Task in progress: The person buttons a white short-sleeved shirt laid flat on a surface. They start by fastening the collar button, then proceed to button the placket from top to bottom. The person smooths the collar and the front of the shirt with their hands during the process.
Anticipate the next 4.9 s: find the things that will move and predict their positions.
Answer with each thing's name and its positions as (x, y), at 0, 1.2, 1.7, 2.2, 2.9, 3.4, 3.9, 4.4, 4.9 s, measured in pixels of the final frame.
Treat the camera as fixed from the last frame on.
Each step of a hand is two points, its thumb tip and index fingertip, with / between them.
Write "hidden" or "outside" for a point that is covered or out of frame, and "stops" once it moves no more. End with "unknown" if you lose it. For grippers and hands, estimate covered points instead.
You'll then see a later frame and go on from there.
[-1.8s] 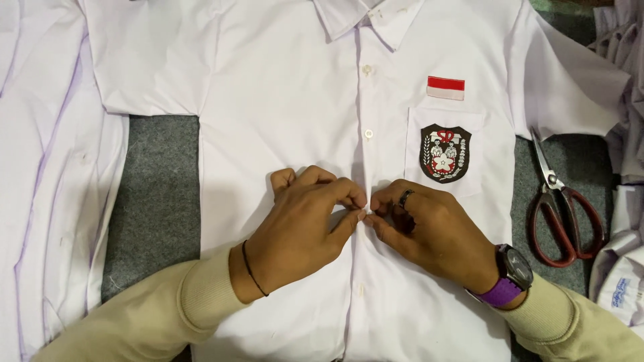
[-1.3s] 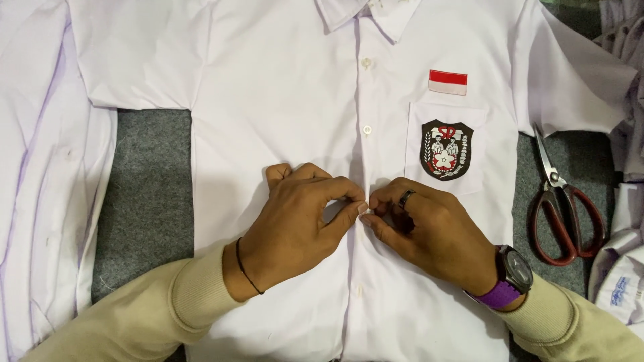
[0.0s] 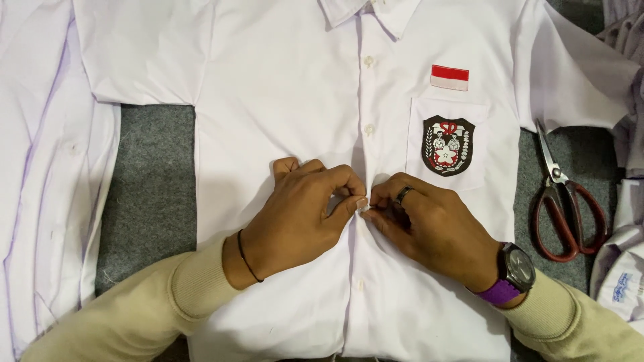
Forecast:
white short-sleeved shirt with badge: (362, 163) (363, 161) (363, 160) (364, 162) (362, 166) (366, 183) (358, 166) stops
left hand: (356, 202)/(359, 206) (363, 203)/(367, 204) (361, 205)/(364, 205) (363, 204)/(345, 180) (358, 227)/(360, 180) (355, 318)/(389, 304) (377, 356)/(401, 338) outside outside
right hand: (370, 217)/(380, 204) (369, 217)/(379, 203) (370, 219)/(379, 203) (373, 220)/(375, 204) (383, 199)/(379, 193) (408, 85)/(411, 47) (352, 3)/outside stops

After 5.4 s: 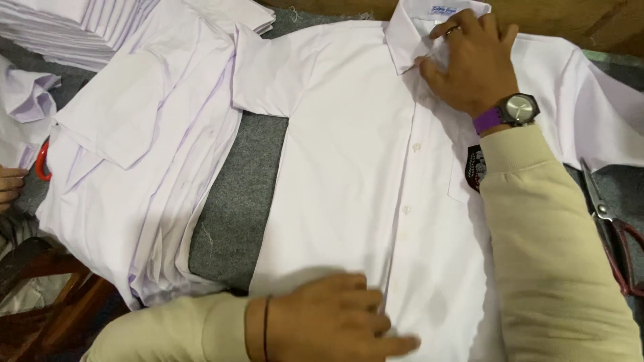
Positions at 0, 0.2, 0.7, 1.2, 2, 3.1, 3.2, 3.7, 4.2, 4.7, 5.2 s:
left hand: (383, 346)/(401, 328) (371, 128)/(380, 109) (322, 21)/(320, 16) (317, 1)/outside (386, 229)/(382, 211) (399, 267)/(400, 264) (400, 271)/(398, 262) (394, 272)/(399, 258) (393, 273)/(392, 264) (392, 276)/(394, 268) (394, 273)/(398, 269)
right hand: (427, 54)/(445, 33) (509, 32)/(516, 32) (544, 30)/(562, 7) (539, 16)/outside (432, 182)/(435, 185) (426, 275)/(419, 286) (424, 272)/(423, 285) (422, 276)/(427, 284) (422, 278)/(427, 285) (416, 276)/(421, 285) (415, 277)/(422, 286)

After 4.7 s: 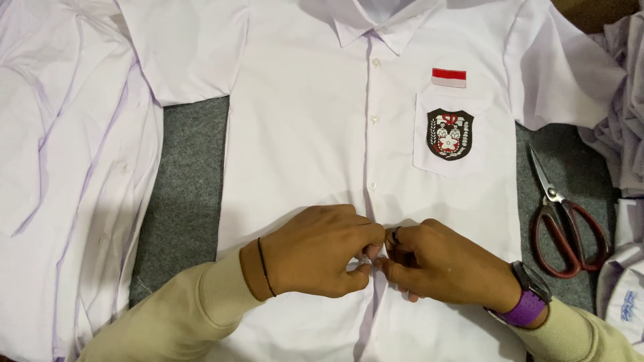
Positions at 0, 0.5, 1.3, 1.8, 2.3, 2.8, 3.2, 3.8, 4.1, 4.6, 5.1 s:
left hand: (364, 270)/(365, 261) (366, 266)/(369, 261) (365, 268)/(370, 265) (371, 269)/(370, 264) (367, 267)/(363, 257) (365, 258)/(364, 255) (358, 262)/(363, 250) (367, 258)/(368, 228) (369, 257)/(370, 221) (368, 259)/(369, 219) (374, 260)/(373, 217)
right hand: (389, 266)/(395, 274) (388, 266)/(397, 274) (391, 272)/(393, 276) (394, 263)/(387, 264) (389, 263)/(383, 266) (391, 266)/(382, 260) (387, 267)/(387, 269) (379, 273)/(405, 279) (378, 274)/(383, 262) (382, 269)/(385, 264) (389, 267)/(388, 263)

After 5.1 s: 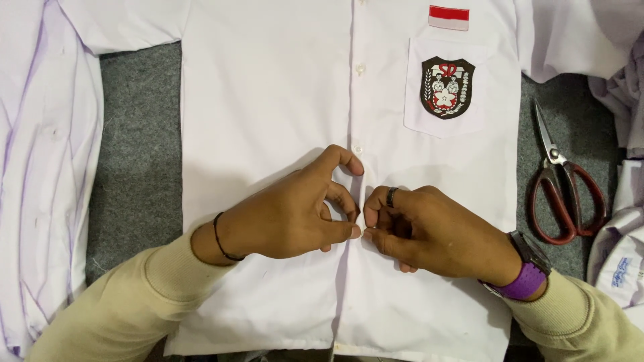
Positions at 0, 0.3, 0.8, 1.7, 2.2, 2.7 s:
left hand: (359, 233)/(358, 186) (359, 233)/(359, 194) (359, 242)/(356, 196) (356, 239)/(355, 200) (358, 243)/(356, 211) (357, 242)/(349, 224)
right hand: (376, 239)/(375, 235) (371, 241)/(373, 237) (373, 236)/(372, 240) (387, 234)/(378, 226) (560, 178)/(573, 151) (548, 197)/(571, 157)

